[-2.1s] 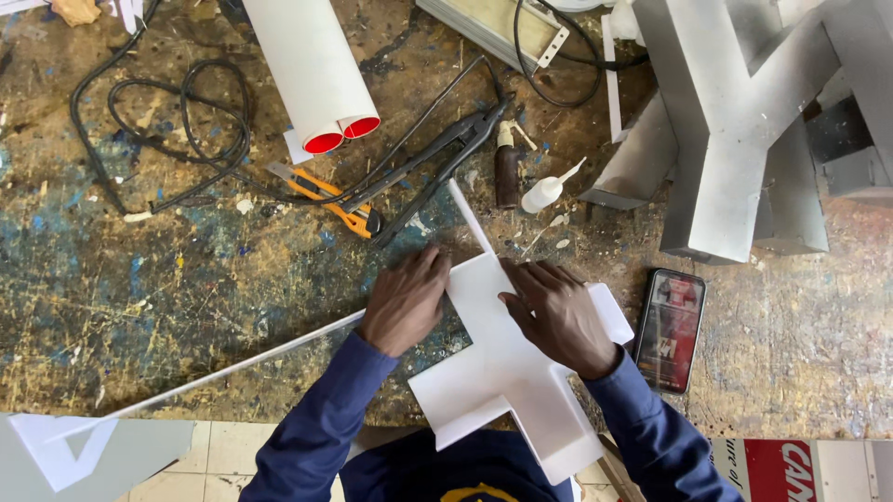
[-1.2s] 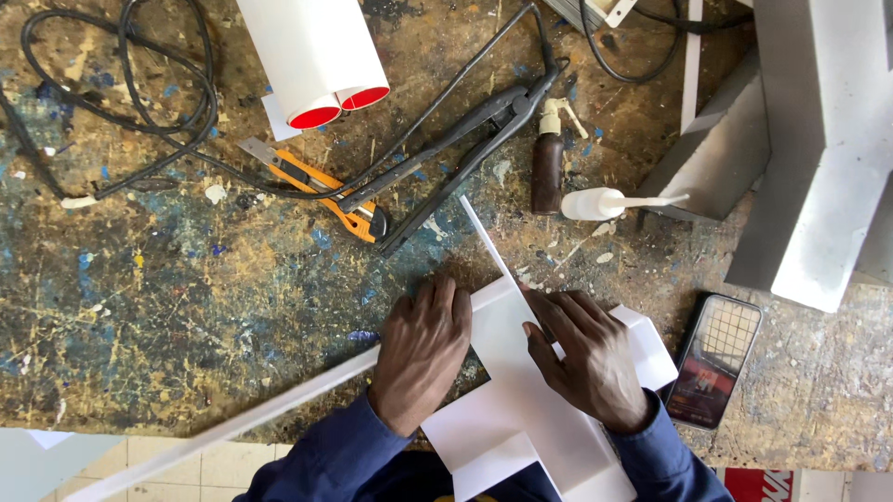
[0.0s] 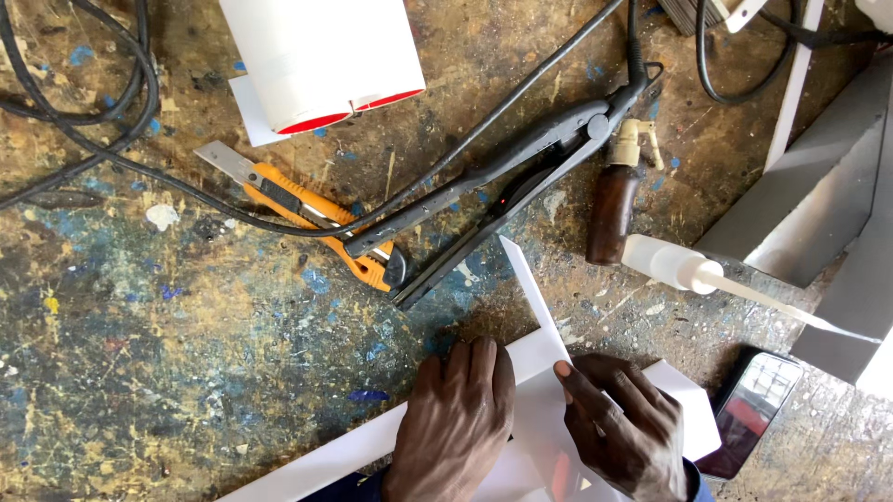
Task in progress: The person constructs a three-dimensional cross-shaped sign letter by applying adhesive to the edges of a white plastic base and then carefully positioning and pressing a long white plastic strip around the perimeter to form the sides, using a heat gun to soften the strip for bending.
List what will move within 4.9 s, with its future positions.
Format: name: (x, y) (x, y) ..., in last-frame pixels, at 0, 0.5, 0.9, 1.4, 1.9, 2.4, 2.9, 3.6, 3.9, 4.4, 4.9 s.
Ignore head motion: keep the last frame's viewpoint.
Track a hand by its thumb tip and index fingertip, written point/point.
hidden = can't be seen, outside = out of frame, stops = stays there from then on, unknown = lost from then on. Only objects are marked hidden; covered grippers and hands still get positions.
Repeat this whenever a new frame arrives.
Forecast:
white plastic cross-shaped letter: (561, 463) (556, 460) (563, 453) (597, 465) (597, 463) (588, 463) (580, 451) (571, 441) (568, 439) (568, 442) (571, 447)
long white plastic strip: (349, 452) (357, 448) (366, 452) (366, 455) (380, 456) (372, 457) (366, 459) (368, 450) (372, 446) (368, 449) (360, 459)
left hand: (488, 375)/(487, 358) (486, 377)/(494, 371) (487, 368)/(494, 363) (483, 377)/(498, 340) (484, 373)/(499, 344) (489, 371)/(497, 345) (494, 370)/(501, 344) (488, 372)/(504, 350) (488, 372)/(503, 348) (487, 373)/(503, 347) (481, 374)/(501, 358)
right hand: (588, 388)/(563, 365) (590, 386)/(561, 364) (566, 395)/(569, 361) (615, 402)/(597, 377) (628, 411)/(599, 372) (618, 402)/(596, 374) (596, 404)/(581, 374) stops

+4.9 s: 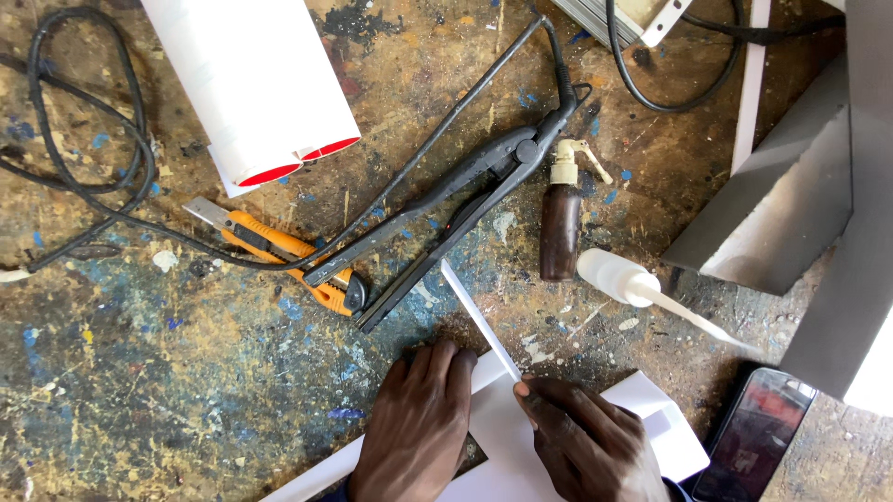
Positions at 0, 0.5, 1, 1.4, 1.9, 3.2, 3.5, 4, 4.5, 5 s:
white plastic cross-shaped letter: (525, 467) (543, 491) (546, 491) (544, 498) (543, 481) stops
long white plastic strip: (324, 474) (300, 497) outside outside outside outside outside outside outside outside
white glue bottle with long nozzle: (618, 278) (618, 278) (618, 278) (677, 386) outside outside outside (663, 392) (668, 291) (668, 291)
left hand: (447, 394)/(465, 378) (452, 423)/(463, 374) (455, 393)/(473, 369) (461, 396)/(473, 377) (451, 374)/(460, 377) (454, 376)/(459, 381) (447, 378)/(458, 378) (459, 383)/(465, 364) stops
right hand: (541, 418)/(522, 391) (566, 432)/(561, 412) (612, 338)/(688, 257) (639, 414)/(724, 340) outside outside outside (621, 439)/(663, 372) (699, 398)/(747, 415) (549, 266)/(586, 207)

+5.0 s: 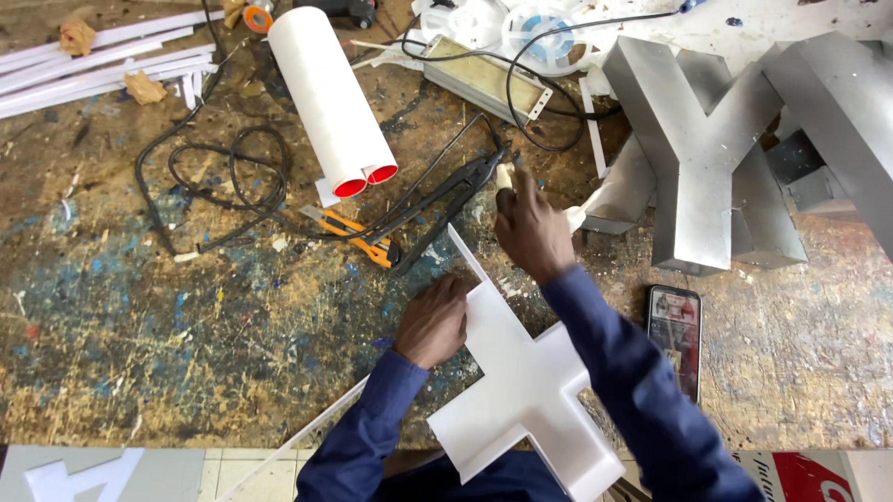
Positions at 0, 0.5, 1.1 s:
long white plastic strip: (313, 425) (324, 407) (347, 382)
brown spray bottle: (504, 198) (513, 259) (519, 249)
left hand: (461, 311)/(465, 296) (459, 311)/(466, 292) (452, 330)/(465, 288)
right hand: (502, 213)/(512, 174) (513, 278)/(525, 232) (519, 270)/(533, 223)

